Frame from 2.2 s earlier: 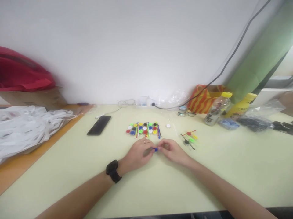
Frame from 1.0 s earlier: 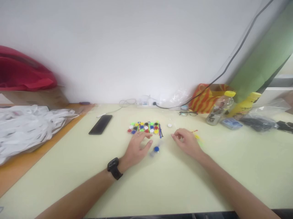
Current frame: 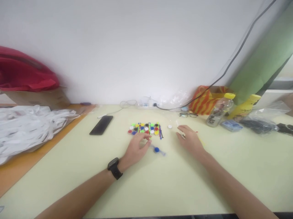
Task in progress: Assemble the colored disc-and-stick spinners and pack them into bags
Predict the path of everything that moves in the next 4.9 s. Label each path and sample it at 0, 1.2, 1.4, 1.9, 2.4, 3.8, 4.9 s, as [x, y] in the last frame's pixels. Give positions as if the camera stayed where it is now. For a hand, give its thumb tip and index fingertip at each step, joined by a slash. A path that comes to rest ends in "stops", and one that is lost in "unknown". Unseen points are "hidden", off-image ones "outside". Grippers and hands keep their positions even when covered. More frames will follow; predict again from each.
blue spinner: [157, 150] [157, 150] [157, 150] [157, 150] [157, 150] [157, 150] [183, 144]
white spinner disc: [170, 127] [170, 127] [170, 127] [170, 127] [175, 141] [159, 149] [157, 150]
white arrow stick: hidden hidden hidden hidden [179, 137] [164, 151] hidden
left hand: [150, 141]/[151, 139] [150, 141]/[151, 139] [150, 141]/[151, 139] [150, 141]/[152, 139] [151, 142]/[152, 139] [158, 153]/[162, 149] [157, 151]/[159, 150]
right hand: [178, 133]/[176, 131] [181, 133]/[174, 131] [180, 134]/[174, 132] [181, 134]/[175, 133] [185, 133]/[181, 135] [169, 147]/[164, 150] [184, 147]/[183, 147]

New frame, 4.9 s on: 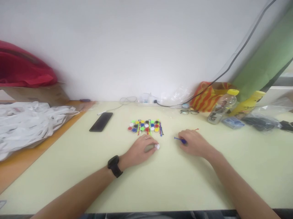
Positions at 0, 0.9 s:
left hand: [157, 148]/[159, 147] [153, 142]/[155, 141]
right hand: [184, 144]/[183, 144] [161, 151]/[156, 150]

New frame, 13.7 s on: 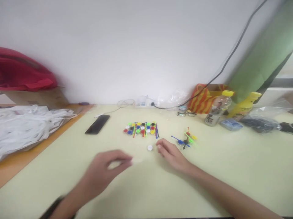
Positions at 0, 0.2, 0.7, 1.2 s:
right hand: [159, 147]/[158, 150] [159, 141]/[158, 144] [157, 147]/[158, 147] [159, 150]/[159, 150]

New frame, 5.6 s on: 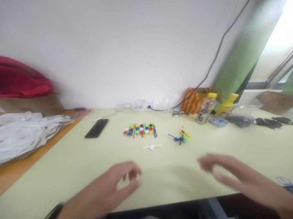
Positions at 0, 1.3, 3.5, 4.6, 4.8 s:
blue spinner: [176, 139] [164, 162] stops
white arrow stick: [152, 147] [155, 154] stops
red spinner: [182, 131] [155, 148] stops
black spinner: [181, 139] [167, 158] stops
clear plastic bag: [170, 101] [170, 101] [172, 101] [156, 118] [157, 121]

